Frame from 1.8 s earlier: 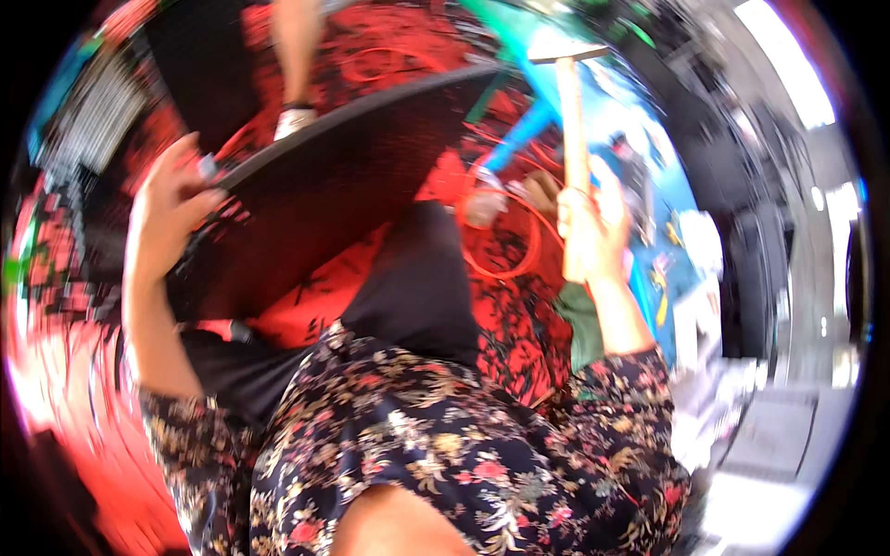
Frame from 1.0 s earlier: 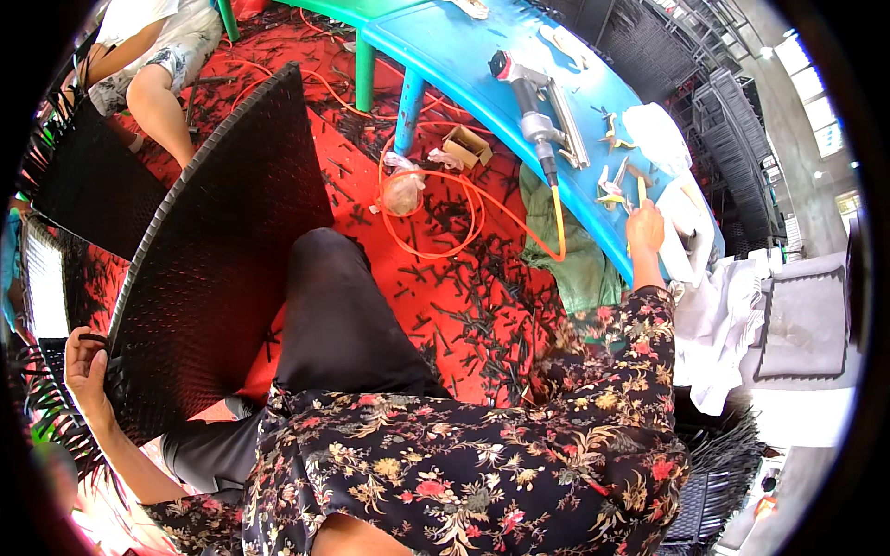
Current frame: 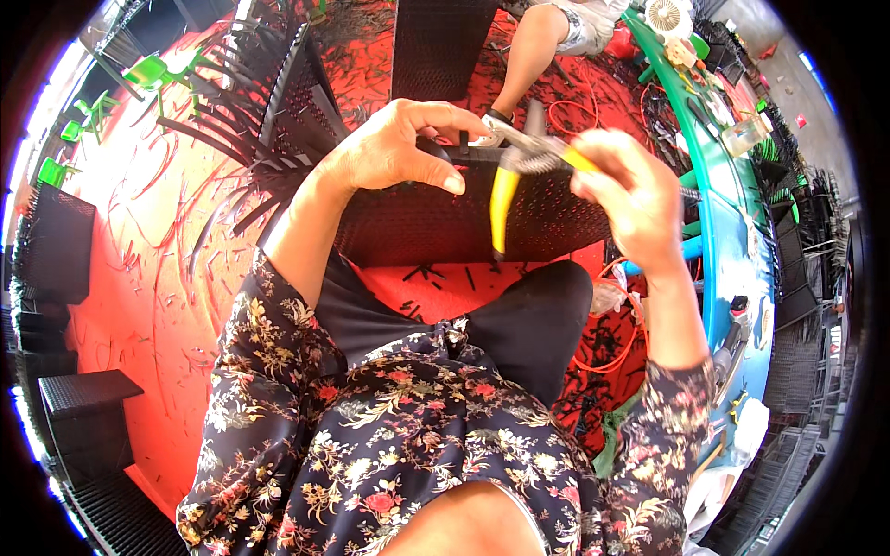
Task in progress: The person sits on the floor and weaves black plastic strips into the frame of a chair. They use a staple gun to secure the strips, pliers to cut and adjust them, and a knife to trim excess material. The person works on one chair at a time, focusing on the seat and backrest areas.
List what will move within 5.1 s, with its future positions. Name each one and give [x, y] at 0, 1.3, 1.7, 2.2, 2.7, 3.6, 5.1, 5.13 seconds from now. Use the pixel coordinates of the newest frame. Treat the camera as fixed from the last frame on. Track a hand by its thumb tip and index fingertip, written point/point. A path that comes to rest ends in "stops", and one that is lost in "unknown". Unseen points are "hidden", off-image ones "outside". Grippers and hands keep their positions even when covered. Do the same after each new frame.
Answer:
black woven chair panel: [466, 211] [493, 214] [486, 215] [485, 217] [567, 224] [468, 193] [494, 180] [491, 178]
yellow-handled cutting pliers: [528, 156] [597, 140] [535, 172] [528, 168] [711, 314] hidden [735, 375] [735, 375]
left hand: [462, 192]/[480, 137] [489, 147]/[499, 130] [483, 143]/[488, 138] [479, 146]/[487, 143] [455, 193]/[462, 166] [406, 137]/[415, 134] [349, 140]/[365, 137] [346, 142]/[361, 139]
right hand: [588, 179]/[581, 150] [577, 169]/[598, 105] [575, 205]/[563, 154] [569, 189]/[552, 147] [684, 321]/[702, 307] [712, 418]/[722, 429] [716, 431]/[713, 436] [720, 432]/[717, 436]

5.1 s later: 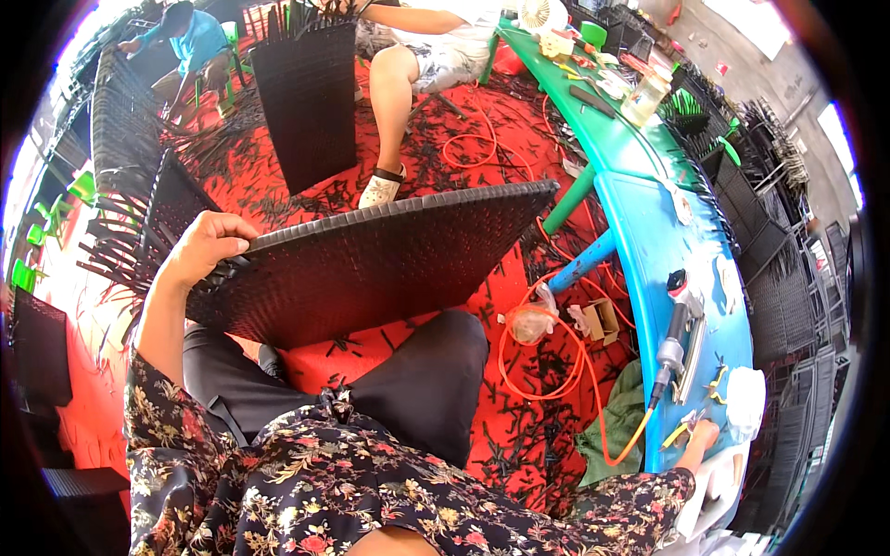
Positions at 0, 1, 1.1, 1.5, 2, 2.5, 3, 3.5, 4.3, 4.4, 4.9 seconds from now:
pointed metal weaving knife: hidden [361, 343] [349, 341] [342, 334] [344, 339] [333, 344] [318, 338] [318, 326] [338, 335] [344, 333] [332, 325]
left hand: [232, 257]/[245, 250] [289, 228]/[295, 226] [301, 226]/[306, 225] [316, 228]/[316, 230] [327, 226]/[326, 226] [319, 219]/[319, 220] [316, 219]/[314, 222] [313, 218]/[310, 220] [312, 221]/[314, 219] [314, 220]/[316, 219] [313, 213]/[314, 214]
right hand: [680, 408]/[679, 413] [352, 325]/[329, 309] [346, 316]/[321, 302] [344, 297]/[315, 288] [346, 277]/[326, 271] [332, 298]/[312, 288] [321, 293]/[310, 294] [314, 295]/[309, 290] [343, 276]/[309, 275] [346, 275]/[315, 270] [338, 275]/[314, 266]

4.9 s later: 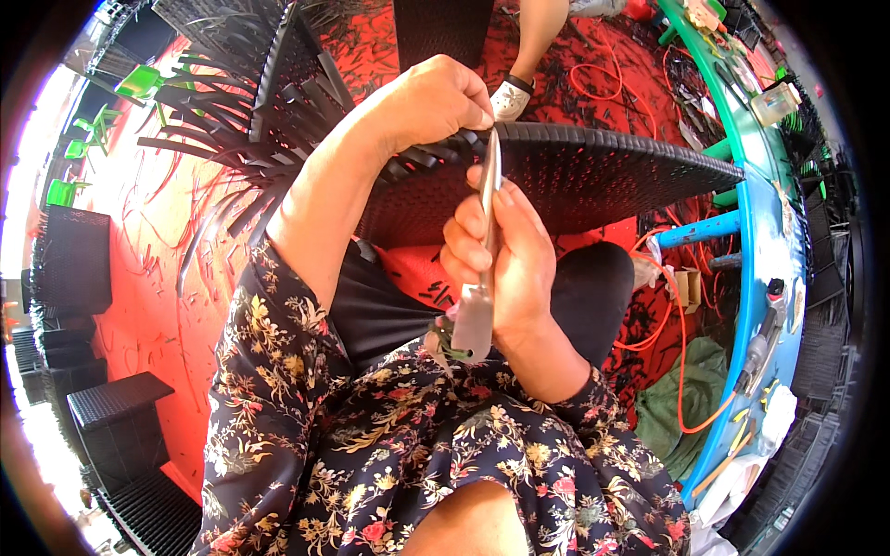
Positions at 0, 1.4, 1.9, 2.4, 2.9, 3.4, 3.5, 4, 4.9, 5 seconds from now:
black woven chair panel: [535, 178] [480, 192] [483, 201] [508, 198] [506, 201] [503, 205] [493, 206] [512, 205] [531, 185] [539, 187]
left hand: [482, 117]/[481, 119] [407, 38]/[436, 20] [473, 84]/[469, 30] [526, 119]/[498, 115] [492, 165]/[481, 145] [479, 163]/[482, 135] [477, 155]/[480, 134] [482, 153]/[475, 142] [474, 153]/[474, 125] [474, 151]/[481, 125]
right hand: [505, 192]/[481, 176] [508, 145]/[513, 93] [503, 117]/[511, 109] [528, 105]/[525, 122] [524, 99]/[520, 122] [530, 108]/[526, 131] [532, 111]/[527, 136] [491, 58]/[494, 88] [448, 86]/[462, 91] [448, 97]/[458, 100]

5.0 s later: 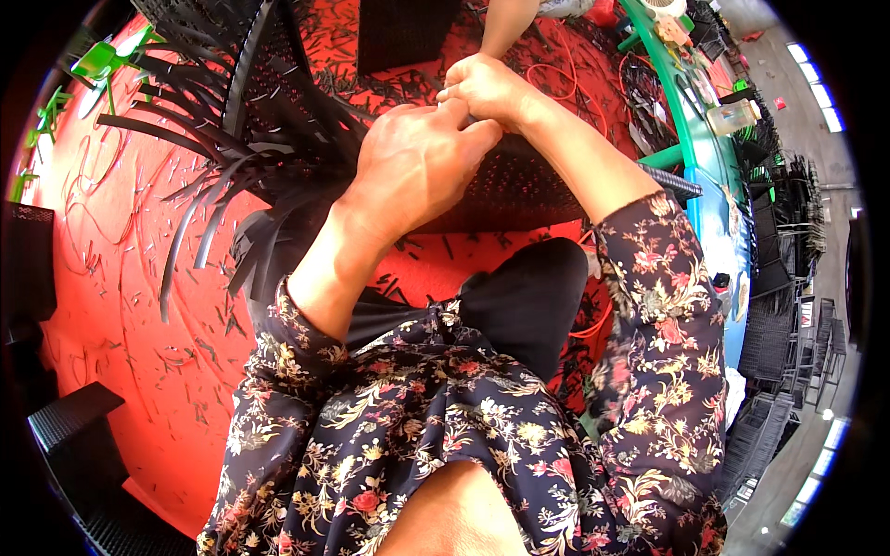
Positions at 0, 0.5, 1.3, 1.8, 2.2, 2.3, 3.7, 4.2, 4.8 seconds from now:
black woven chair panel: [515, 188] [506, 190] [505, 187] [480, 197] [483, 202] [484, 204] [501, 191] [502, 187] [525, 168]
left hand: [465, 152]/[477, 130] [461, 155]/[472, 131] [455, 152]/[475, 135] [460, 154]/[477, 137] [458, 148]/[474, 131] [458, 148]/[474, 129] [450, 159]/[458, 136] [449, 139]/[449, 120] [405, 81]/[408, 69]
right hand: [436, 97]/[442, 100] [465, 102]/[440, 91] [467, 135]/[447, 127] [484, 157]/[491, 130] [495, 164]/[501, 162] [508, 159]/[505, 162] [425, 111]/[440, 117] [564, 151]/[592, 106] [619, 155]/[650, 133]

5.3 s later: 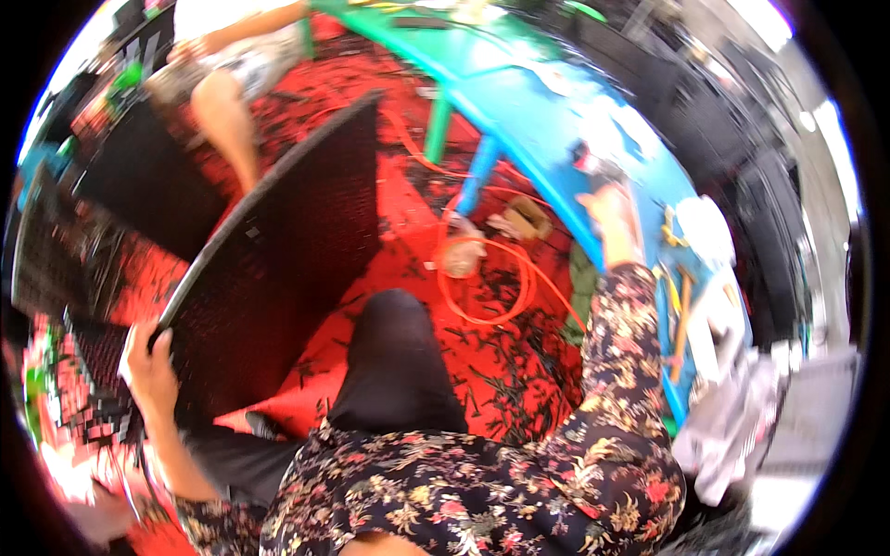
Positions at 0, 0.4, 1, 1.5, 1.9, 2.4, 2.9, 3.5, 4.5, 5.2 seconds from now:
black woven chair panel: [278, 271] [238, 317] [248, 321] [268, 322] [269, 330] [268, 310] [283, 302] [294, 274] [255, 310] [264, 299]
pointed metal weaving knife: hidden hidden hidden hidden hidden hidden hidden [655, 352] [607, 285] [287, 351]
grey pneumatic staple gun: [606, 188] [569, 200] [178, 379] [171, 400] [172, 401] [165, 403] [330, 299] [595, 196] [583, 196] [583, 196]
left hand: [162, 332]/[158, 321] [186, 320]/[177, 313] [214, 307]/[205, 293] [232, 297]/[228, 288] [235, 295]/[234, 290] [232, 303]/[233, 282] [246, 292]/[236, 282] [178, 322]/[164, 290] [188, 289]/[183, 284] [219, 293]/[214, 295]
right hand: [589, 199]/[607, 203] [588, 211]/[601, 189] [316, 329]/[326, 317] [303, 349]/[318, 342] [305, 346]/[322, 339] [302, 331]/[313, 318] [445, 262]/[438, 237] [584, 204]/[599, 188] [609, 231]/[605, 214] [274, 341]/[282, 340]

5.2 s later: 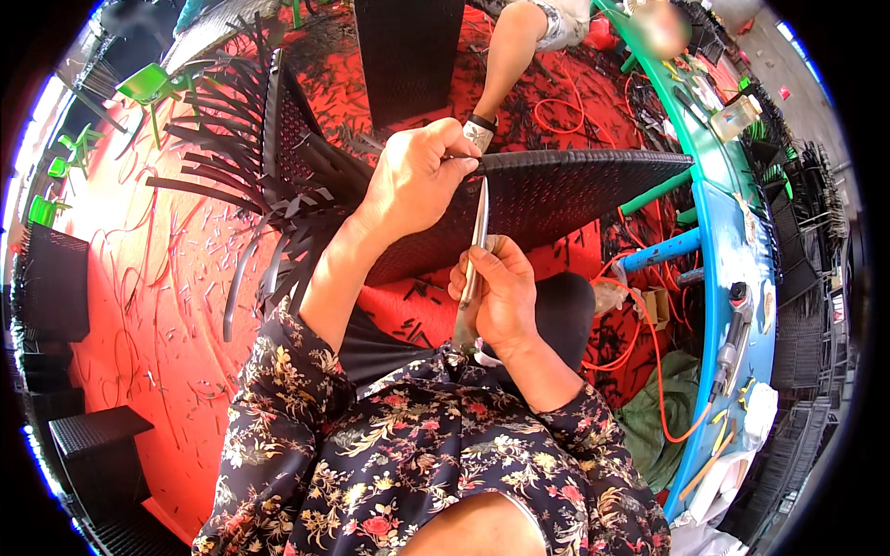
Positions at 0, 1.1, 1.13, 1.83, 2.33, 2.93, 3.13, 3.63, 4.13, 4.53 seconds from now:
black woven chair panel: [508, 206] [532, 197] [539, 202] [488, 201] [489, 192] [461, 206] [456, 199] [444, 204] [462, 207] [520, 214]
yellow-handled cutting pliers: [720, 427] [720, 427] [720, 427] [720, 427] [720, 427] [730, 310] [577, 203] [489, 154] [551, 145] [696, 343]
pointed metal weaving knife: [474, 264] [476, 262] [475, 263] [729, 406] [712, 405] stops
left hand: [465, 162]/[459, 159] [450, 173]/[446, 172] [448, 172]/[444, 170] [348, 133]/[355, 133] [344, 125]/[353, 125] [407, 147]/[405, 141] [413, 140]/[409, 138] [429, 149]/[428, 143] [422, 143]/[427, 138] [414, 206]/[407, 167]
right hand: [475, 247]/[481, 252] [474, 248]/[479, 255] [475, 248]/[481, 254] [731, 404]/[729, 404] [703, 419]/[720, 438] [721, 322]/[735, 305] [582, 239]/[602, 184] [521, 185]/[518, 130] [549, 172]/[552, 135] [678, 345]/[694, 342]

